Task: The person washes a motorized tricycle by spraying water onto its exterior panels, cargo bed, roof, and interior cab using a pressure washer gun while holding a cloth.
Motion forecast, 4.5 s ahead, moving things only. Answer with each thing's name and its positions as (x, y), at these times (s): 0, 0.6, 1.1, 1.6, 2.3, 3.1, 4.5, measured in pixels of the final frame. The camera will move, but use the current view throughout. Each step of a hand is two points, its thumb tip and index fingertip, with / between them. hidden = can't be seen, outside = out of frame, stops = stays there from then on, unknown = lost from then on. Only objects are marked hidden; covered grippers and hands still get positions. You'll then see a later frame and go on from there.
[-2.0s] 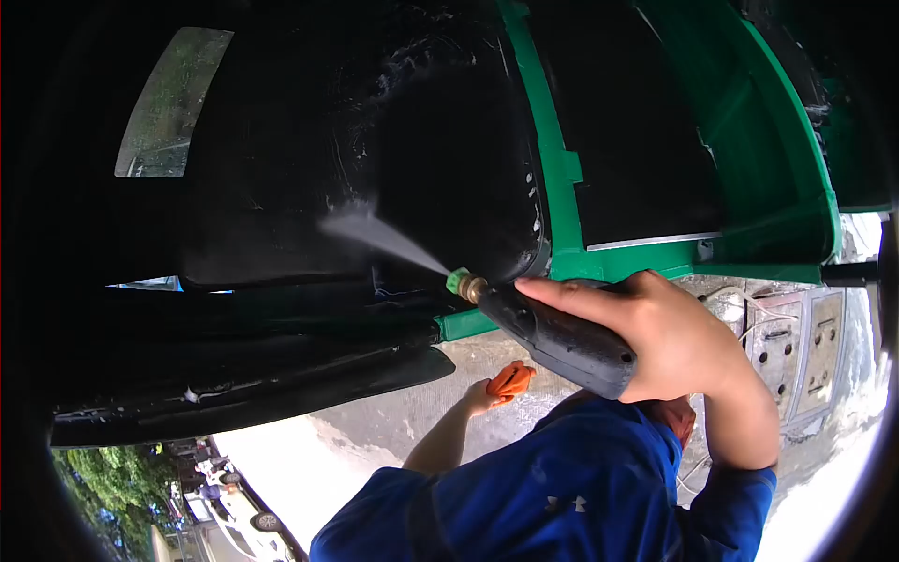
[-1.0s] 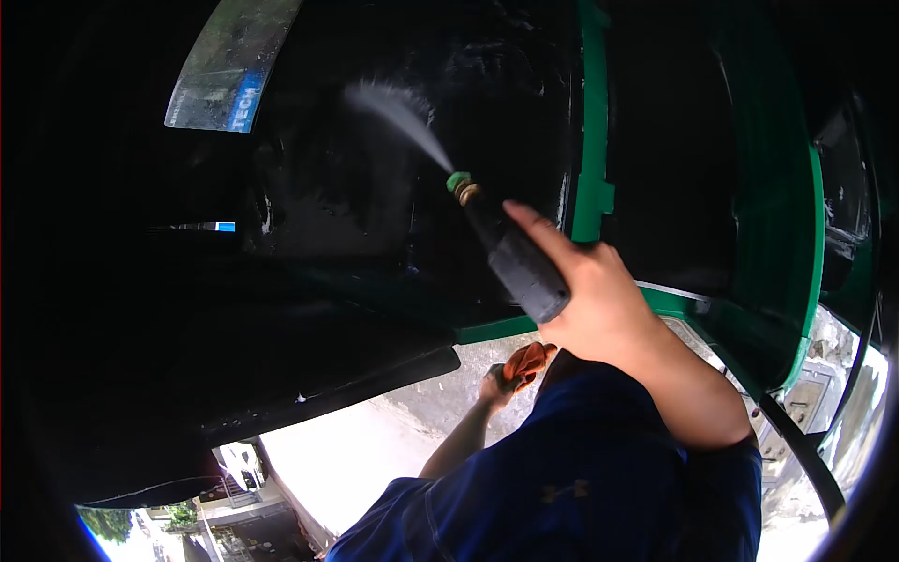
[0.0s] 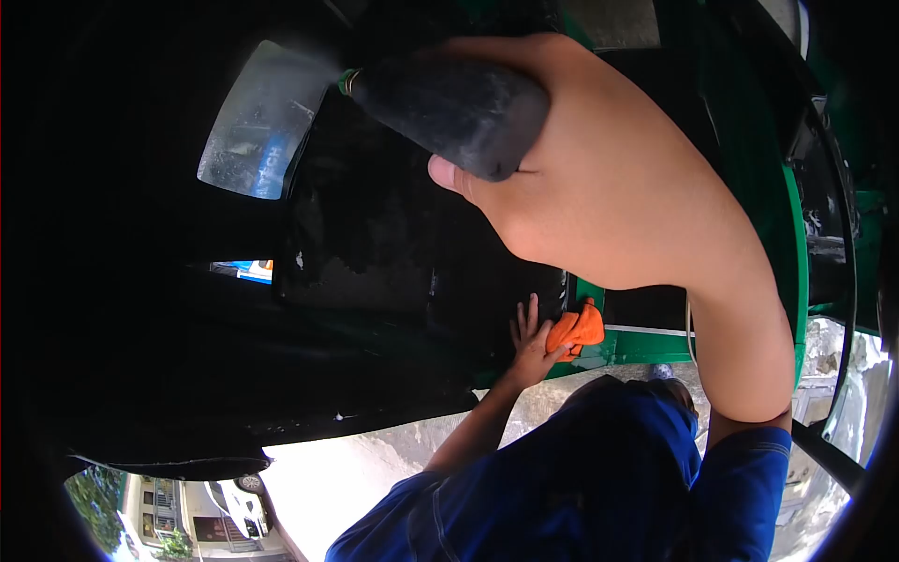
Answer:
black pressure washer gun: (447, 110) (562, 22) (578, 162) (500, 38) (554, 334) (597, 197) (583, 20)
right hand: (487, 154)/(451, 63) (577, 105)/(558, 22) (591, 205)/(568, 117) (547, 95)/(561, 82) (600, 367)/(561, 303) (621, 235)/(604, 175) (597, 66)/(590, 17)

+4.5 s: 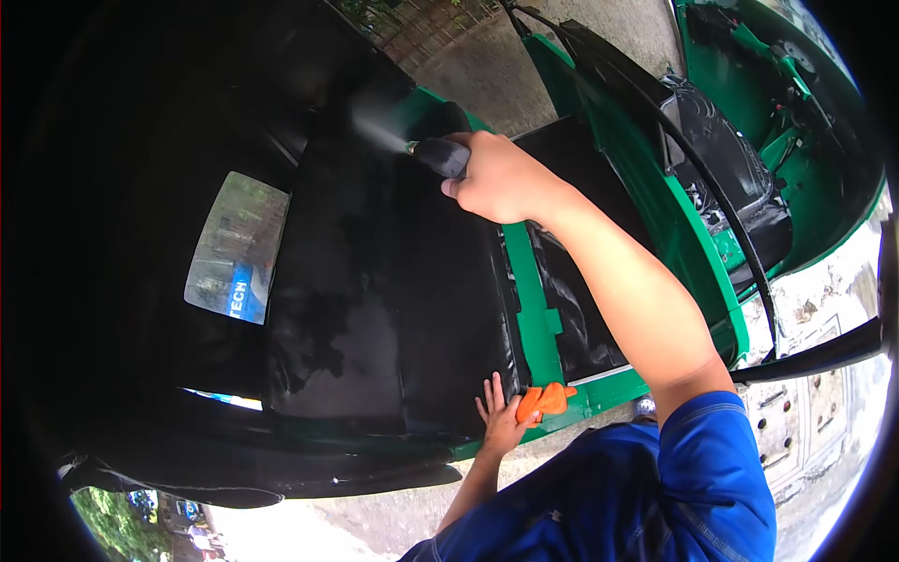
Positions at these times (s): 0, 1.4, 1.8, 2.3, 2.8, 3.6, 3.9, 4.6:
black pressure washer gun: (441, 156) (586, 234) (601, 275) (626, 404) (602, 467) (617, 530) (631, 556) (624, 474)
orange cloth: hidden (549, 401) (549, 402) (548, 405) (544, 426) (547, 426) (544, 383) (535, 376)
right hand: (454, 186)/(448, 149) (582, 254)/(581, 228) (598, 295)/(603, 265) (630, 426)/(634, 386) (593, 485)/(615, 456) (599, 539)/(616, 535) outside/(634, 559) (607, 483)/(619, 487)

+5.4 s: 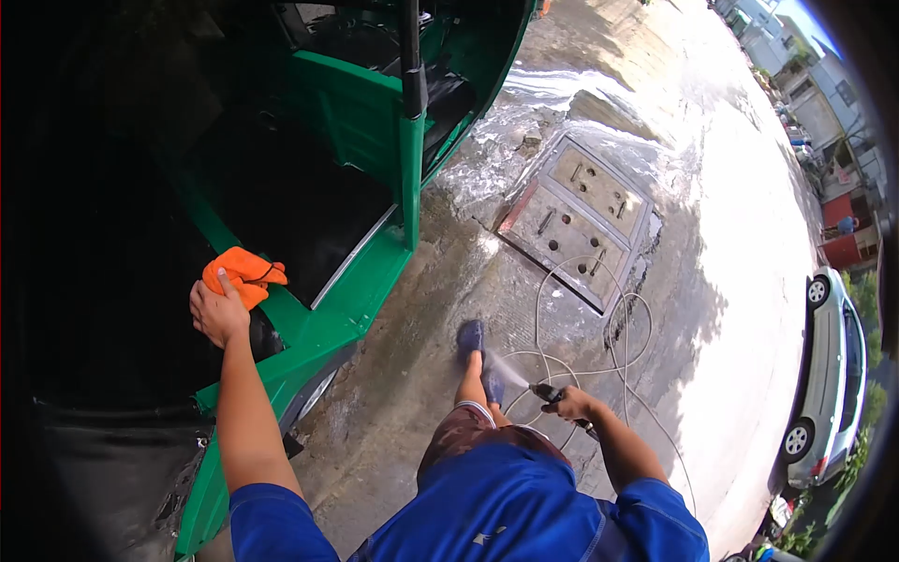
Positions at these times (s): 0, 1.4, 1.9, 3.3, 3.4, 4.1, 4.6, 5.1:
black pressure washer gun: (553, 398) (609, 35) (531, 35) (487, 60) (489, 49) (476, 7) outside outside
orange cloth: (244, 275) (240, 275) (238, 261) (392, 59) (395, 58) (400, 45) (406, 33) (407, 39)
left hand: (220, 269)/(201, 281) (217, 272)/(199, 282) (218, 255)/(207, 258) (382, 15)/(335, 26) (385, 14)/(339, 23) (396, 13)/(345, 17) (399, 9)/(349, 19) (401, 7)/(348, 21)
right hand: (544, 410)/(560, 414) (591, 40)/(605, 69) (528, 46)/(542, 53) (488, 63)/(491, 69) (490, 54)/(494, 62) (487, 13)/(490, 17) outside outside/(441, 6)

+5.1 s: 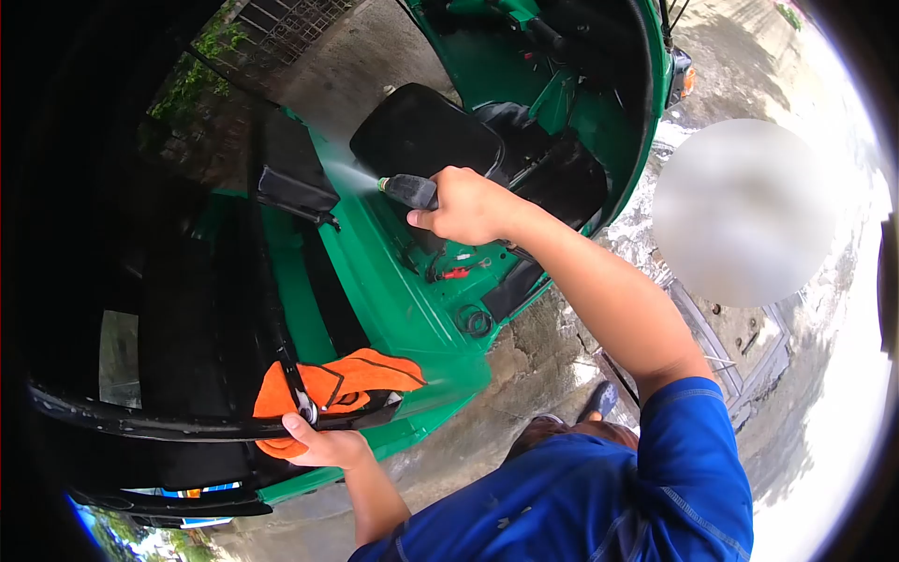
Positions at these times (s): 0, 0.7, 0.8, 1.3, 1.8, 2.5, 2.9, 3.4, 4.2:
black pressure washer gun: (412, 191) (553, 350) (557, 353) (593, 352) (574, 326) (519, 431) (476, 437) (435, 395) (568, 314)
orange cloth: (332, 392) (339, 385) (340, 386) (341, 385) (351, 383) (318, 411) (312, 409) (335, 412) (319, 419)
left hand: (282, 417)/(259, 404) (268, 444)/(256, 404) (268, 444)/(255, 407) (265, 439)/(253, 396) (272, 435)/(275, 389) (275, 408)/(257, 391) (254, 404)/(260, 379) (270, 403)/(263, 392) (273, 408)/(266, 397)
right hand: (416, 220)/(441, 214) (557, 375)/(572, 370) (560, 374)/(575, 369) (599, 373)/(613, 370) (569, 345)/(579, 342) (516, 457)/(529, 446) (477, 465)/(488, 445) (441, 423)/(453, 417) (563, 337)/(570, 334)

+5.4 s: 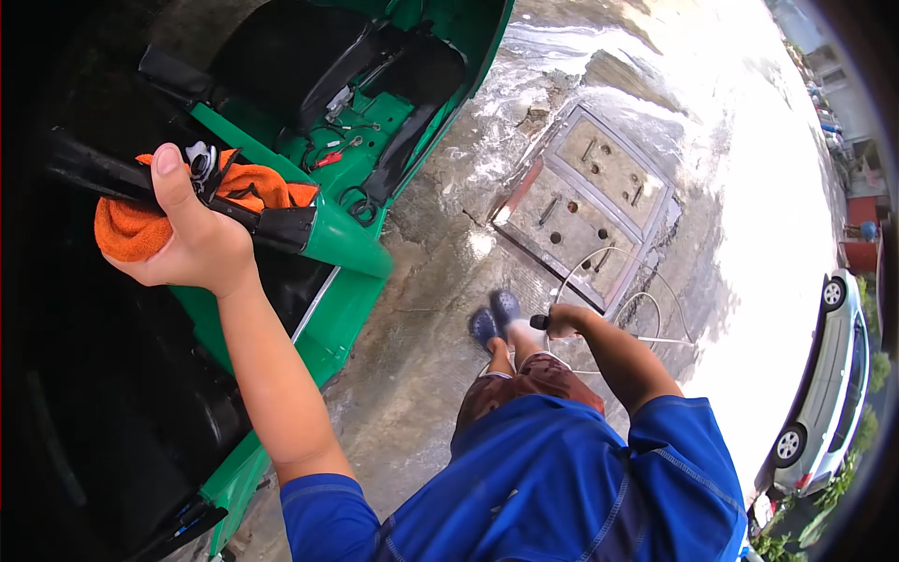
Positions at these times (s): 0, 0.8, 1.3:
black pressure washer gun: (542, 322) (648, 267) (811, 159)
orange cloth: (197, 194) (232, 192) (237, 193)
left hand: (156, 151)/(144, 162) (162, 142)/(140, 188) (136, 166)/(141, 228)
right hand: (554, 338)/(561, 335) (643, 287)/(642, 271) (815, 189)/(815, 181)

